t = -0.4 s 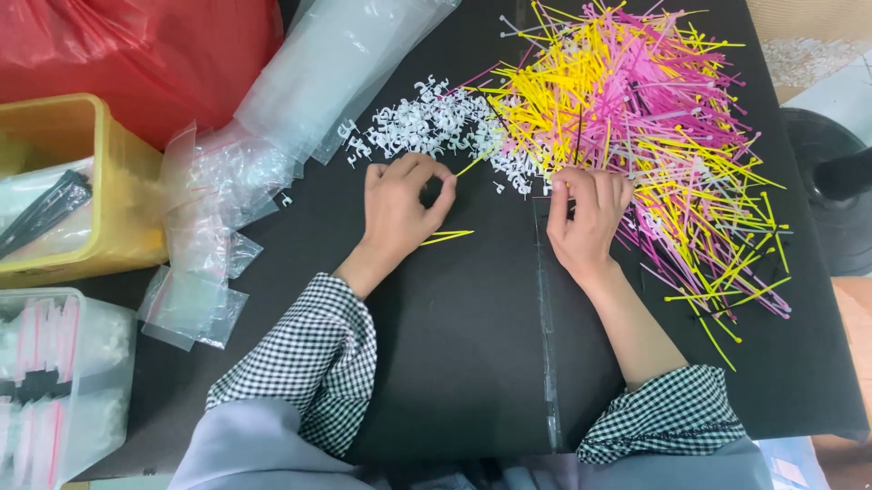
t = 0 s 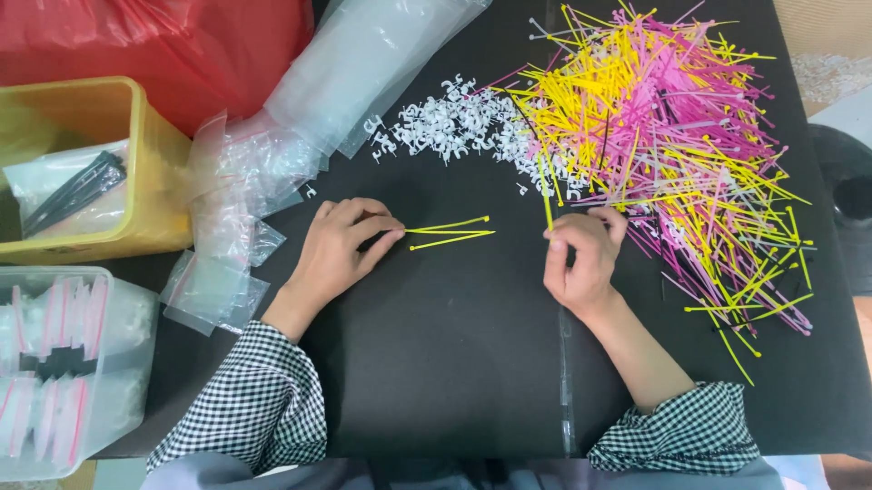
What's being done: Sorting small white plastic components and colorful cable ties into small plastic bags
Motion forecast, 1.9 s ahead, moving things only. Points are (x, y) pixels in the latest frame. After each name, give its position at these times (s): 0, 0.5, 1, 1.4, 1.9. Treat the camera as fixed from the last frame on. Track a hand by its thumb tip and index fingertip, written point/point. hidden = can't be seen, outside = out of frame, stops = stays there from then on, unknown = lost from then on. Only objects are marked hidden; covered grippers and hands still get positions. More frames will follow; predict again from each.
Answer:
yellow cable tie: (546, 201) (475, 241) (457, 242) (444, 237) (444, 240)
left hand: (402, 228)/(399, 229) (417, 266)/(408, 216) (434, 277)/(420, 230) (433, 267)/(424, 229) (425, 248)/(423, 233)
right hand: (559, 236)/(552, 233) (463, 277)/(457, 273) (498, 226)/(476, 210) (481, 241)/(475, 238) (479, 246)/(477, 229)

